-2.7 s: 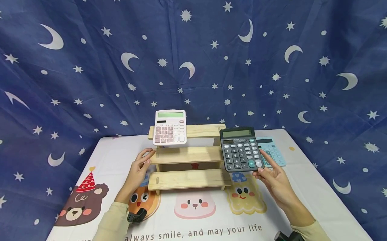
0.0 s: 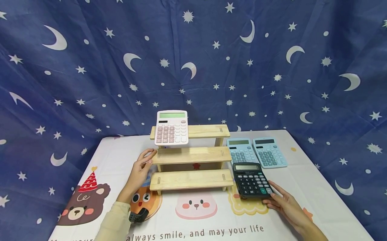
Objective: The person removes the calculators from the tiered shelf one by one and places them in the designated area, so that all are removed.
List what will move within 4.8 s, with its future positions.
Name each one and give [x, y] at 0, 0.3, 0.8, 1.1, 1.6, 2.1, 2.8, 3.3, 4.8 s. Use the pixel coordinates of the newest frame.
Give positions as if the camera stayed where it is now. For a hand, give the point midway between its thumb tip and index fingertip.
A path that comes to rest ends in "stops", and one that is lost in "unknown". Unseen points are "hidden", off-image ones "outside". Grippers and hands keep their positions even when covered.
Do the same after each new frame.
right hand: [270, 186] [270, 187] [271, 187] [272, 180] [262, 171] [244, 162] [224, 154] [211, 148] [187, 135]

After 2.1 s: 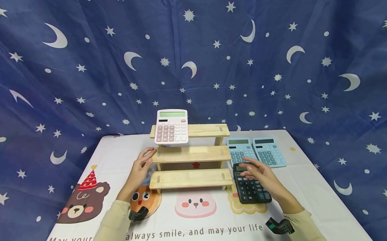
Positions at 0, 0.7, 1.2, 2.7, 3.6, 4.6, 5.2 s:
white and pink calculator: [172, 127] [172, 127] [172, 127] [171, 127] [173, 127] [184, 132] [195, 137]
right hand: [243, 161] [224, 153] [211, 147] [187, 134] [187, 133] [200, 138] [211, 144]

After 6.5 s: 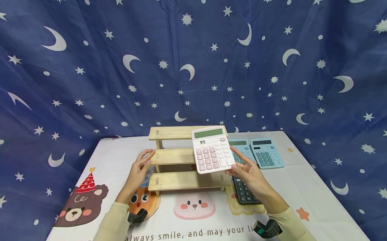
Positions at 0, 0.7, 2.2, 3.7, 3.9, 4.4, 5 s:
white and pink calculator: [213, 149] [223, 151] [258, 159] [281, 172] [282, 173] [283, 177] [282, 177]
right hand: [230, 156] [241, 159] [276, 168] [297, 179] [299, 181] [300, 184] [299, 185]

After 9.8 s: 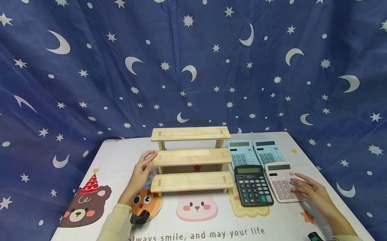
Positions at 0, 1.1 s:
right hand: [294, 177] [278, 171]

